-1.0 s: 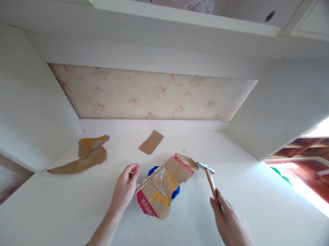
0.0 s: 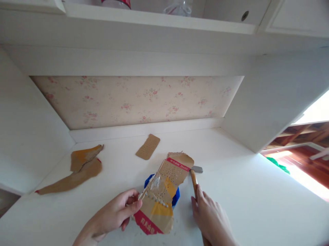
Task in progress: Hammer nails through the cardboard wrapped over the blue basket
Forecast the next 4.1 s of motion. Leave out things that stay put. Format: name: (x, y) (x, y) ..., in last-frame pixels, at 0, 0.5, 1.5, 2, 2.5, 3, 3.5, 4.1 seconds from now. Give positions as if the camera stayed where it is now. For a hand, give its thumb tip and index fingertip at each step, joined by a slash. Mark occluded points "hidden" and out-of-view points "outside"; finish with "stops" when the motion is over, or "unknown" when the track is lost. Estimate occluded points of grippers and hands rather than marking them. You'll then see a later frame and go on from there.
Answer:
wooden-handled hammer: (195, 184) (191, 186) (190, 179) stops
perforated cardboard with red stripes: (164, 191) (164, 190) (142, 139) (152, 137) (163, 145) (174, 154) (174, 153) (170, 154)
blue plastic basket: (162, 192) (162, 192) (159, 201) (161, 197) stops
left hand: (143, 200)/(140, 208) (143, 205)/(138, 222) (135, 162)/(135, 157) (140, 152)/(140, 150) (148, 158)/(145, 154) (153, 159)/(154, 157) (159, 164)/(154, 157) (157, 164)/(155, 159)
right hand: (197, 198)/(197, 186) (188, 194)/(190, 183) (171, 186)/(160, 180) (170, 164)/(167, 164) (164, 164)/(162, 155) (162, 170)/(160, 167) (161, 173)/(160, 168) (163, 171)/(162, 166)

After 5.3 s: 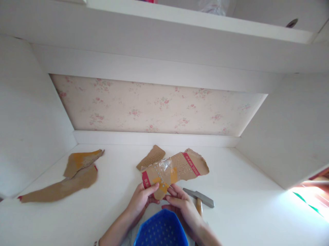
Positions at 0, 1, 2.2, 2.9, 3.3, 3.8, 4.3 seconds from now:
perforated cardboard with red stripes: (173, 172) (170, 171) (165, 163) (179, 176) (183, 179) (186, 185) (183, 180)
left hand: (160, 183)/(161, 183) (162, 184)/(162, 182) (156, 180)/(155, 178) (162, 184)/(166, 183) (159, 184)/(164, 182) (161, 186)/(166, 185) (160, 183)/(165, 183)
right hand: (166, 199)/(163, 182) (169, 190)/(172, 186) (166, 193)/(164, 183) (176, 182)/(178, 202) (162, 205)/(163, 199) (165, 206)/(164, 216) (163, 203)/(162, 209)

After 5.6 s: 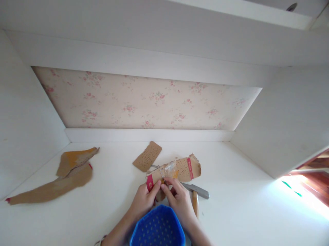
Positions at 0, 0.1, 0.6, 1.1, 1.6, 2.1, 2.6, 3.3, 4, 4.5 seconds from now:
perforated cardboard with red stripes: (173, 172) (173, 172) (175, 173) (172, 172) (157, 158) (153, 156) (172, 165) (179, 173) (173, 166) (167, 161)
small metal nail: hidden hidden hidden hidden (170, 175) (165, 182) hidden hidden hidden hidden
left hand: (162, 182)/(165, 186) (162, 182)/(164, 191) (161, 181)/(161, 194) (160, 180)/(160, 190) (143, 169)/(148, 172) (148, 174)/(147, 177) (156, 180)/(162, 178) (161, 185)/(165, 183) (159, 180)/(164, 177) (159, 178)/(161, 177)
right hand: (163, 185)/(162, 182) (165, 184)/(162, 183) (167, 186)/(163, 184) (169, 191)/(163, 187) (172, 180)/(171, 180) (167, 184)/(163, 185) (164, 190)/(159, 184) (163, 191)/(159, 187) (165, 187)/(162, 183) (167, 183)/(168, 176)

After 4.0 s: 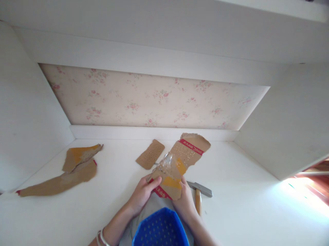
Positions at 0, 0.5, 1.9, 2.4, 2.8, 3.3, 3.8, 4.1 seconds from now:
perforated cardboard with red stripes: (177, 164) (171, 159) (157, 151) (166, 155) (185, 173) (183, 174) (189, 180) (175, 162)
left hand: (163, 177)/(167, 175) (162, 176)/(164, 175) (150, 168)/(154, 164) (156, 173)/(160, 170) (164, 181)/(169, 179) (161, 177)/(166, 176) (164, 181)/(168, 183) (157, 171)/(163, 171)
right hand: (169, 185)/(165, 181) (171, 181)/(171, 174) (170, 180)/(164, 177) (171, 184)/(164, 178) (165, 188)/(163, 185) (166, 187)/(160, 186) unknown

